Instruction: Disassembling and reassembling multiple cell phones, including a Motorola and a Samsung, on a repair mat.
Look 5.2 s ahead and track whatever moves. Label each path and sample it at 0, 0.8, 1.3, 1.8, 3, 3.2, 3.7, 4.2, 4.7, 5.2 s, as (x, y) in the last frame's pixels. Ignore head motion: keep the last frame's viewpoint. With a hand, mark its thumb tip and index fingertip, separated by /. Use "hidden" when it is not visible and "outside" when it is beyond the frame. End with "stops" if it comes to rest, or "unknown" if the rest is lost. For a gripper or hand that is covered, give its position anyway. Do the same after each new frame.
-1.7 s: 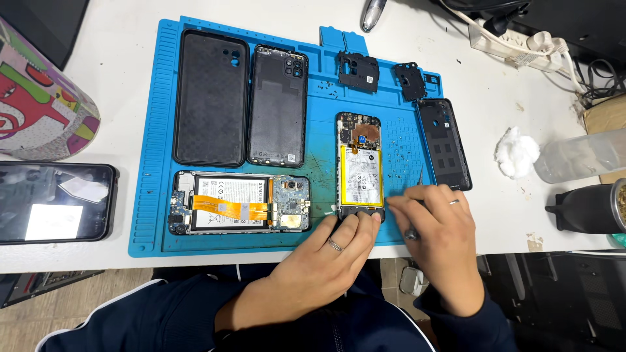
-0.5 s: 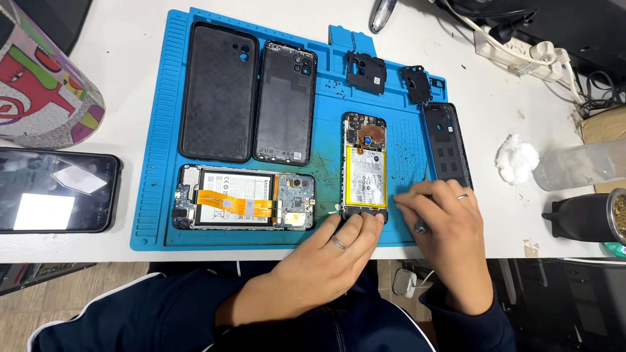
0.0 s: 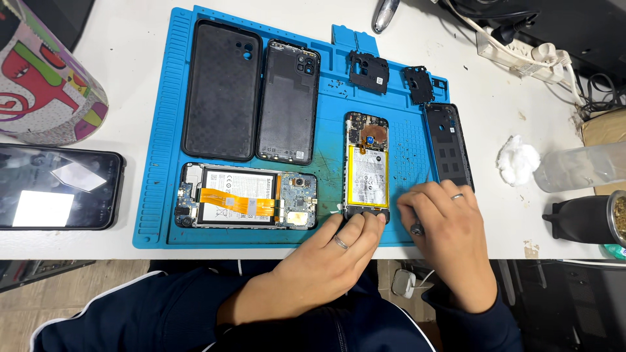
black precision screwdriver: (421, 209) (427, 218) (428, 217) (419, 215) (418, 223) (419, 223) (418, 224) (419, 225) (414, 222) (411, 219)
right hand: (414, 200)/(408, 210) (413, 201)/(415, 211) (402, 208)/(398, 210) (394, 208)/(393, 212) (396, 215)/(391, 212) (400, 213)/(390, 211) (398, 214)/(391, 212) (398, 215)/(393, 212) (395, 212)/(391, 211) (395, 207)/(394, 214)

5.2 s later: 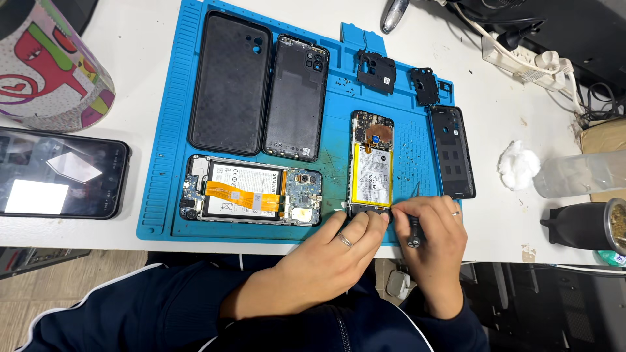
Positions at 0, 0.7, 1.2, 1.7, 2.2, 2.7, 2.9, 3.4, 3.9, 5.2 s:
black precision screwdriver: (415, 219) (427, 218) (451, 232) (423, 228) (421, 220) (421, 220) (420, 221) (422, 228) (422, 232) (418, 221)
right hand: (399, 208)/(397, 214) (405, 206)/(400, 208) (448, 219)/(442, 216) (400, 214)/(397, 211) (400, 208)/(399, 211) (402, 209)/(400, 209) (401, 210)/(399, 211) (403, 214)/(398, 210) (403, 214)/(398, 210) (404, 223)/(394, 209)

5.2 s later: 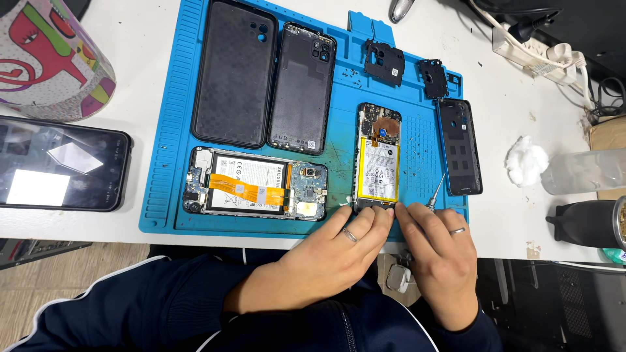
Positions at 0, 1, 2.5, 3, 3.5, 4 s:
black precision screwdriver: (424, 217) (426, 218) (471, 200) (452, 197) (448, 198) (446, 200)
right hand: (409, 220)/(399, 205) (413, 213)/(401, 204) (480, 205)/(466, 190) (458, 201)/(445, 190) (453, 202)/(443, 192) (451, 203)/(438, 190)

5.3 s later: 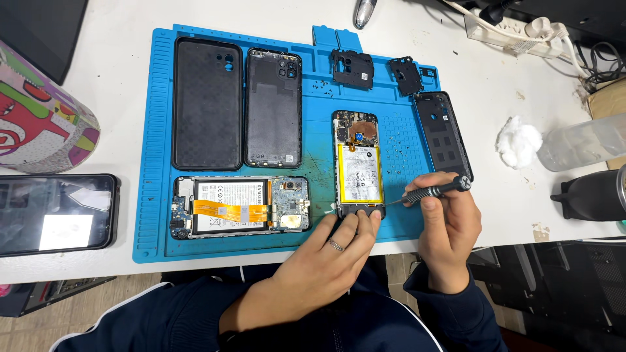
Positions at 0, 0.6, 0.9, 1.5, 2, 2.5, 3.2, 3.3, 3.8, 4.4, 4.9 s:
black precision screwdriver: (428, 193) (440, 195) (450, 203) (416, 192) (414, 192) (409, 187) (398, 196) (404, 194) (404, 198) (405, 197) (410, 201)
right hand: (433, 197)/(420, 186) (432, 196)/(432, 183) (456, 208)/(451, 193) (413, 193)/(408, 188) (409, 195)/(404, 188) (399, 185)/(421, 185) (410, 195)/(394, 189) (401, 193)/(425, 196) (397, 202)/(424, 198) (402, 202)/(401, 193) (395, 204)/(416, 199)

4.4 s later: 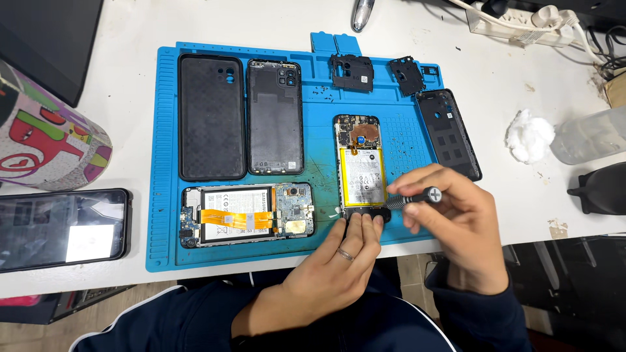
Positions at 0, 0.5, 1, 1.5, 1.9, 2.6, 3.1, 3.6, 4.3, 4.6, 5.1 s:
black precision screwdriver: (407, 200) (412, 204) (421, 192) (417, 189) (399, 204) (404, 197) (413, 195) (404, 202) (402, 196) stops
right hand: (404, 206)/(403, 197) (397, 208)/(418, 202) (396, 193)/(418, 188) (395, 182)/(419, 191) (402, 207)/(383, 201) (411, 194)/(388, 194) (390, 196)/(388, 197) (387, 202)/(395, 201) (392, 194)/(393, 197) stops

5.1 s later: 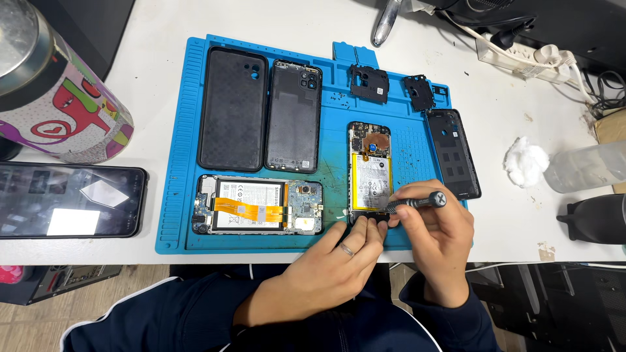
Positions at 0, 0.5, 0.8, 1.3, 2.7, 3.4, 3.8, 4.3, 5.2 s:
black precision screwdriver: (410, 204) (404, 201) (409, 191) (405, 201) (406, 210) (402, 207) (397, 196) (409, 202) (397, 201)
right hand: (402, 204)/(399, 203) (408, 200)/(399, 195) (399, 195)/(402, 181) (406, 201)/(395, 192) (394, 212)/(409, 212) (390, 209)/(399, 207) (395, 204)/(385, 192) (394, 202)/(405, 199) (385, 202)/(394, 198)

